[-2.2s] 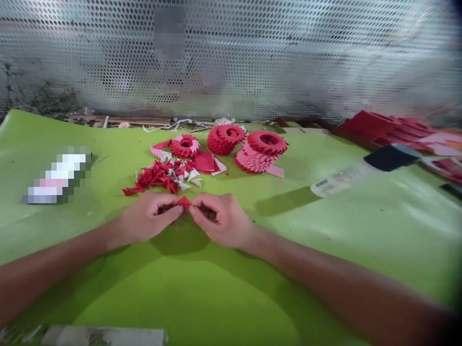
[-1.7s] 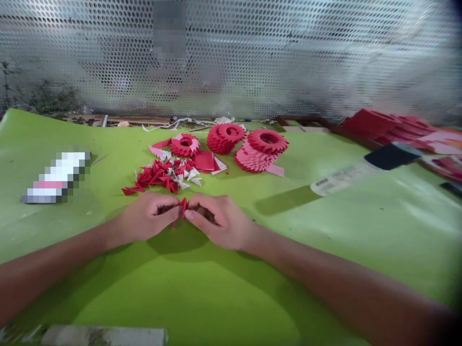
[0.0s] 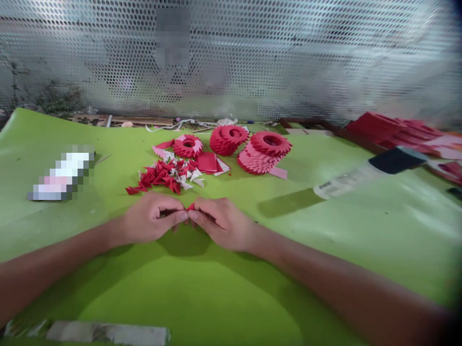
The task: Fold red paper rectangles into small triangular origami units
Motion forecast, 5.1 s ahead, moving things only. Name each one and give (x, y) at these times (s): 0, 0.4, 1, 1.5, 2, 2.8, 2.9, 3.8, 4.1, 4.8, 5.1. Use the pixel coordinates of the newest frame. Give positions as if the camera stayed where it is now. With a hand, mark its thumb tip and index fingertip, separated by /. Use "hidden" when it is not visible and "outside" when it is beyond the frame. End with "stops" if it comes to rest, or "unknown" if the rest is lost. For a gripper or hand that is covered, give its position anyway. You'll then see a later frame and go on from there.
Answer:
red paper piece: hidden hidden hidden hidden hidden (194, 197) (205, 205) (193, 215) (194, 216) (194, 224) (188, 216)
red paper rectangle: hidden hidden hidden hidden hidden (180, 186) (177, 171) (206, 166) (211, 161) stops
left hand: (188, 212)/(176, 228) (187, 211)/(177, 228) (169, 182)/(152, 197) (170, 188)/(156, 202) (171, 191)/(154, 205) (171, 184)/(172, 190) (167, 177)/(165, 188) (176, 195)/(181, 190) (185, 227)/(195, 218) (185, 227)/(195, 217) (175, 208)/(191, 200)
right hand: (188, 211)/(196, 224) (190, 207)/(196, 220) (209, 180)/(202, 170) (218, 170)/(211, 167) (217, 166)/(212, 166) (200, 197)/(196, 186) (206, 191)/(199, 182) (219, 167)/(228, 183) (221, 159)/(227, 176) (199, 197)/(215, 210) (188, 236)/(196, 202)

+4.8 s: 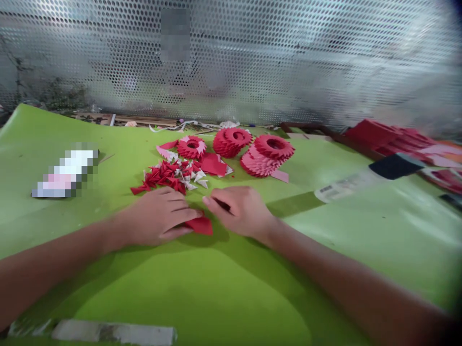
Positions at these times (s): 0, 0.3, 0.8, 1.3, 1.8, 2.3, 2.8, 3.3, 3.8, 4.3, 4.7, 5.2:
red paper piece: (200, 225) (195, 217) (196, 214) (193, 207) (190, 206) (193, 205) (193, 204) (193, 201) (194, 201) (194, 202) (201, 207) (200, 203)
left hand: (191, 227)/(200, 217) (181, 208)/(197, 201) (189, 214)/(198, 201) (196, 217)/(197, 195) (191, 204)/(197, 196) (188, 199)/(195, 193) (192, 202)/(194, 191) (192, 197)/(191, 194) (190, 196)/(190, 195) (189, 196)/(190, 196) (194, 202)/(194, 203) (199, 209)/(197, 188)
right hand: (206, 198)/(220, 211) (195, 236)/(202, 203) (205, 208)/(212, 222) (205, 201)/(211, 216) (198, 206)/(196, 206) (201, 199)/(196, 199) (200, 202)/(193, 201) (201, 198)/(191, 195) (201, 198)/(192, 195) (201, 198)/(192, 195) (191, 213)/(198, 222) (192, 211)/(199, 221)

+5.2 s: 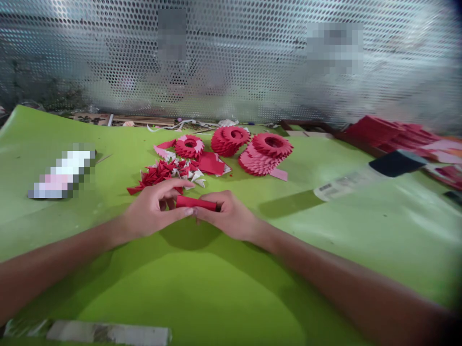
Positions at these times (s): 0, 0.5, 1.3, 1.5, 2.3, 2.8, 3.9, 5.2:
red paper piece: (196, 203) (200, 198) (194, 195) (191, 188) (193, 224) (186, 222) (192, 211) (192, 210)
left hand: (194, 209)/(194, 187) (186, 203)/(189, 180) (187, 199)/(181, 213) (184, 193)/(181, 206) (190, 202)/(183, 210) (194, 207)/(184, 215) (189, 212)/(189, 214) (189, 205)/(191, 208)
right hand: (187, 211)/(195, 220) (192, 204)/(194, 212) (203, 204)/(210, 212) (205, 197)/(207, 201) (199, 219)/(189, 224) (190, 231)/(186, 232) (195, 209)/(196, 217) (194, 207)/(192, 211)

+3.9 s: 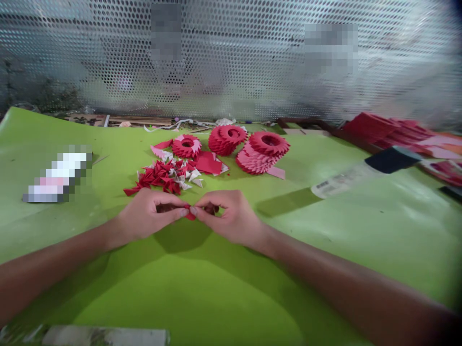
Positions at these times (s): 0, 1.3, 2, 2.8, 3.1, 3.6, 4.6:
red paper piece: (189, 211) (189, 210) (190, 206) (189, 198) (188, 198) (190, 201) (185, 210)
left hand: (186, 212)/(187, 214) (186, 205)/(188, 208) (184, 207)/(185, 210) (182, 200)/(182, 204) (181, 199)/(181, 202) (183, 204)/(182, 204) (185, 207)/(184, 207)
right hand: (192, 209)/(194, 217) (191, 207)/(189, 211) (194, 199)/(189, 205) (197, 192)/(189, 196) (196, 195)/(190, 205) (196, 196)/(195, 205) (186, 212)/(186, 214)

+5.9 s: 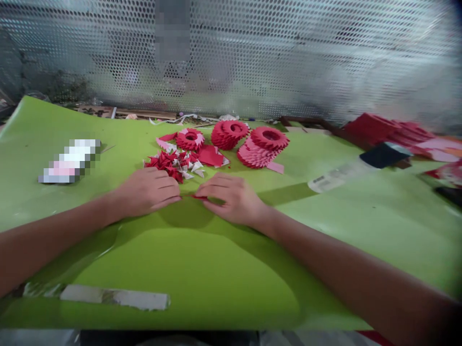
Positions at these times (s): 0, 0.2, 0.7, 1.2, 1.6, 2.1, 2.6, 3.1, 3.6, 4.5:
red paper piece: (200, 197) (189, 201) (190, 202) (191, 201) (190, 202) (190, 202) (192, 200) (195, 198) (188, 186) (186, 202)
left hand: (181, 198)/(178, 195) (181, 203)/(187, 199) (179, 212)/(189, 211) (179, 212)/(193, 209) (181, 215)/(190, 211) (183, 216)/(191, 212) (182, 214)/(189, 214) (181, 206)/(193, 204) (189, 196)/(182, 202) (188, 198)/(182, 208)
right hand: (199, 199)/(193, 199) (200, 205)/(193, 204) (198, 202)/(196, 204) (194, 197)/(200, 198) (195, 197)/(199, 197) (194, 196)/(199, 197) (193, 199)/(198, 196) (196, 200)/(196, 197) (190, 200)/(194, 202) (202, 201)/(189, 202)

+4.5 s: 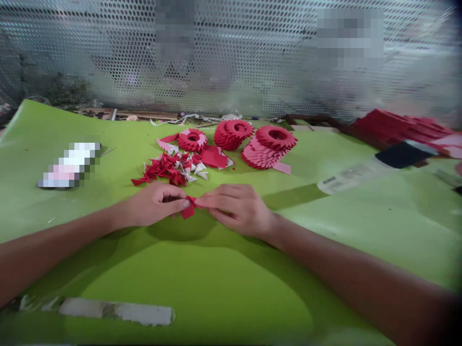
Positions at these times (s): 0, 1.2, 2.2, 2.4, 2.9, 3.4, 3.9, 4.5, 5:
red paper piece: (188, 207) (191, 203) (191, 207) (191, 207) (192, 207) (181, 187) (188, 203) (188, 187) (193, 198)
left hand: (191, 203)/(185, 213) (191, 194)/(182, 208) (190, 199)/(182, 212) (190, 199)/(184, 210) (191, 199)/(181, 212) (181, 183)/(178, 198) (190, 195)/(188, 200) (187, 185)/(176, 203) (190, 196)/(189, 204)
right hand: (205, 206)/(192, 207) (193, 198)/(200, 212) (193, 200)/(200, 214) (193, 200)/(200, 213) (194, 200)/(197, 209) (200, 188)/(202, 198) (193, 200)/(197, 204) (201, 194)/(198, 193) (201, 205)/(197, 205)

